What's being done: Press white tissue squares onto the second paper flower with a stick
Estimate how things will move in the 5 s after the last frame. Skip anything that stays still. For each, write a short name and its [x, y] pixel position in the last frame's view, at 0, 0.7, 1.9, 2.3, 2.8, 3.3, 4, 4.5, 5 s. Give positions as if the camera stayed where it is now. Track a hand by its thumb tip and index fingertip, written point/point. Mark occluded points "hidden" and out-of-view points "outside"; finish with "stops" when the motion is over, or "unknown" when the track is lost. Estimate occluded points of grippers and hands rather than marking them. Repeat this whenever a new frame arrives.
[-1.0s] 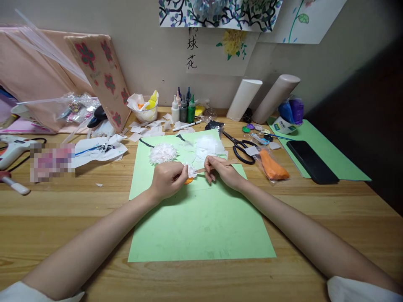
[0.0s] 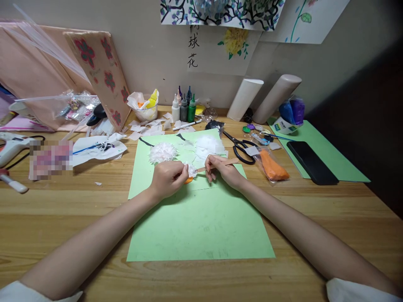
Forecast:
wooden craft stick: [217, 165] [220, 163] [218, 166] [218, 166] [216, 170] [227, 157] [220, 160] [225, 162] [226, 189]
left hand: [187, 167]/[177, 181] [187, 167]/[178, 181] [188, 166]/[190, 173] [189, 165]/[193, 169] [191, 166]/[194, 171] [190, 164]/[194, 165] [192, 167]/[195, 158] [191, 174]/[200, 174] [193, 173]/[199, 174]
right hand: [209, 157]/[208, 171] [213, 153]/[212, 169] [211, 154]/[210, 170] [211, 155]/[210, 171] [205, 162]/[206, 176] [220, 147]/[217, 158] [213, 153]/[207, 160] [220, 154]/[211, 163] [217, 182]/[210, 189]

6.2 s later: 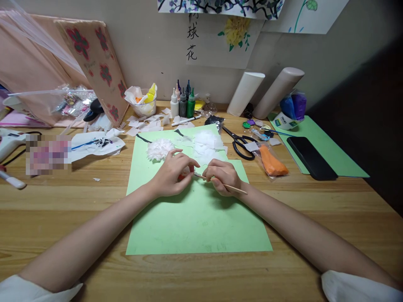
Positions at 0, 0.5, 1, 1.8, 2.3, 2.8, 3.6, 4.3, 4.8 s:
wooden craft stick: [223, 184] [224, 185] [221, 185] [215, 178] [215, 165] [215, 170] [212, 172] [215, 167] [217, 165]
white tissue square: [197, 174] [197, 174] [196, 175] [193, 170] stops
left hand: [191, 173]/[198, 169] [193, 172]/[198, 167] [193, 171]/[197, 162] [185, 161]/[190, 160] [172, 157]/[174, 161] stops
right hand: [212, 179]/[207, 184] [214, 180]/[210, 185] [210, 179]/[206, 185] [203, 172]/[201, 178] [204, 157]/[201, 169] [202, 163]/[203, 176] [201, 166]/[204, 179] [203, 160]/[204, 174] [204, 158]/[206, 172]

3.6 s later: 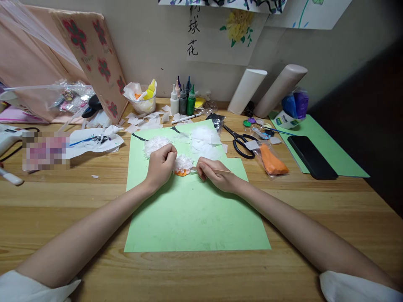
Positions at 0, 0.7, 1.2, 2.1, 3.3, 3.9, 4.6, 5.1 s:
wooden craft stick: [212, 170] [215, 165] [216, 163] [218, 167] [210, 163] [208, 166] [209, 165] [216, 164]
left hand: [172, 155]/[173, 160] [171, 155]/[173, 161] [172, 155]/[173, 160] [171, 155]/[173, 160] [172, 156]/[175, 162] [172, 157]/[176, 161] [184, 166]/[190, 158] [181, 163]/[188, 158]
right hand: [200, 164]/[203, 177] [202, 158]/[204, 172] [204, 156]/[206, 170] [206, 158]/[208, 173] [199, 168]/[201, 159] [203, 167]/[198, 165] [202, 165]/[200, 162] [209, 157]/[208, 156]

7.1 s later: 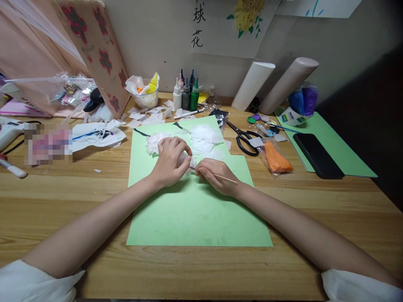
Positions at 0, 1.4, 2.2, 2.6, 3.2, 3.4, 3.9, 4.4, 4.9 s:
wooden craft stick: [217, 175] [217, 174] [217, 177] [213, 175] [212, 171] [214, 171] [215, 170] [214, 168] [213, 157]
left hand: [190, 157]/[191, 157] [191, 160]/[189, 161] [187, 150]/[186, 154] stops
right hand: [200, 170]/[197, 178] [200, 169]/[199, 177] [199, 169]/[199, 179] [197, 168]/[197, 178] [197, 163]/[199, 176] [199, 163]/[199, 176] [199, 160]/[198, 174] [200, 159]/[199, 173] [203, 155]/[205, 150]

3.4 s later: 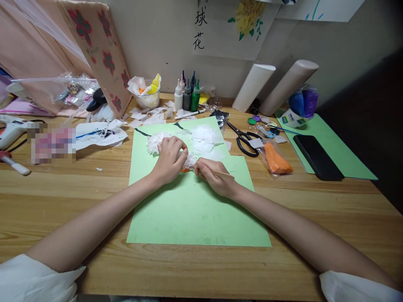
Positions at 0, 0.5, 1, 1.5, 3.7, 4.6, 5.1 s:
wooden craft stick: [213, 171] [214, 170] [214, 168] [213, 157] [222, 152] [225, 158] [220, 159]
right hand: [199, 163]/[199, 176] [199, 160]/[198, 173] [200, 159]/[199, 172] [203, 155]/[205, 150] [209, 151]/[214, 149] [206, 154]/[214, 155] [211, 163]/[212, 158]

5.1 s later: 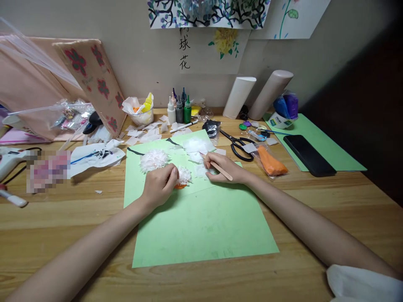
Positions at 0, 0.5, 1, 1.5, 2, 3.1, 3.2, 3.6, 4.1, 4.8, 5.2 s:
wooden craft stick: [218, 168] [214, 184] [211, 180] [225, 185] [214, 183] [213, 186] [213, 187] [213, 191] [214, 187] [217, 182] [213, 181]
white tissue square: [201, 171] [192, 190] [191, 183] [193, 183] [190, 181] stops
right hand: [209, 173]/[210, 169] [195, 188]/[204, 186] [196, 180]/[204, 181] [215, 177]/[207, 191] [200, 180]/[198, 190] [197, 183]/[202, 193] [196, 183]/[201, 193] [195, 187]/[201, 194] [197, 183]/[202, 193] [204, 175]/[210, 190] [200, 175]/[205, 189]

